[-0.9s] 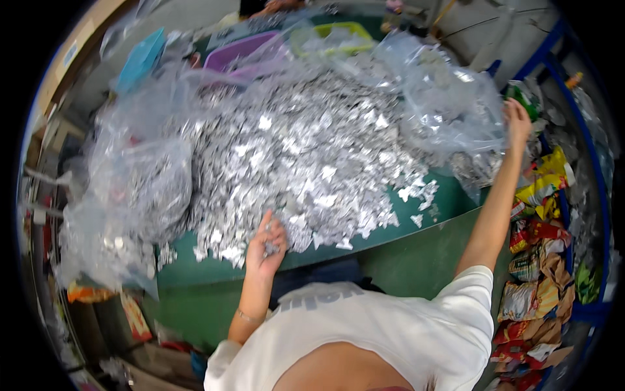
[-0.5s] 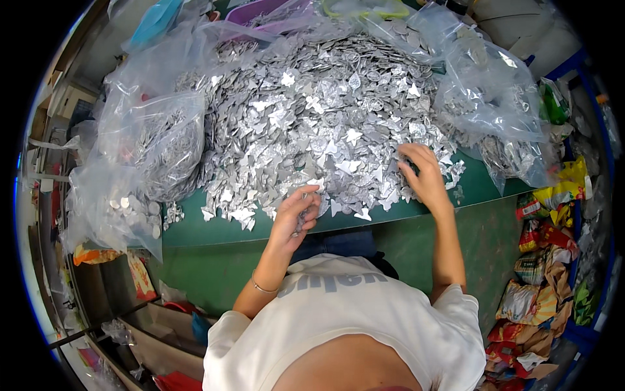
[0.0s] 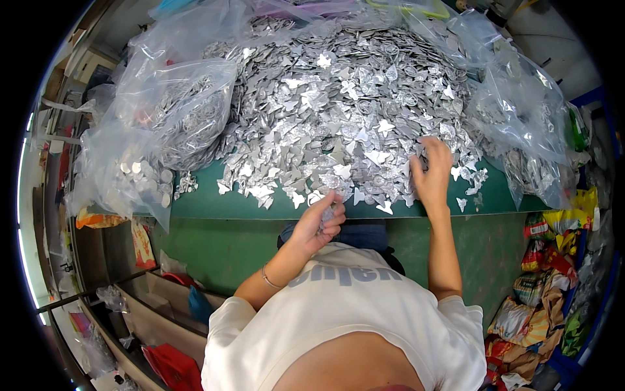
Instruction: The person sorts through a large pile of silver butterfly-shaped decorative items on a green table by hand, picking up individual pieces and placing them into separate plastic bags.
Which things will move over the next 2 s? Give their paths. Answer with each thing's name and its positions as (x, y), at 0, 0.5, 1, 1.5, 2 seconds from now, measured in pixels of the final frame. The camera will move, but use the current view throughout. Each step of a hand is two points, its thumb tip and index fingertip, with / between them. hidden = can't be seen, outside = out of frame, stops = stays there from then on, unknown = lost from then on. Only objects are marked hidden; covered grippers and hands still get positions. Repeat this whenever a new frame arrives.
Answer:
handful of silver butterfly pieces: (326, 216) (331, 222) (326, 225) (306, 215) hidden
left hand: (330, 192)/(339, 195) (335, 202)/(339, 210) (329, 205)/(342, 199) (320, 214)/(313, 199) (318, 206)/(312, 204)
right hand: (411, 161)/(418, 146) (434, 157)/(437, 158) (384, 185)/(388, 173) (340, 186)/(338, 170) (342, 193)/(337, 181)

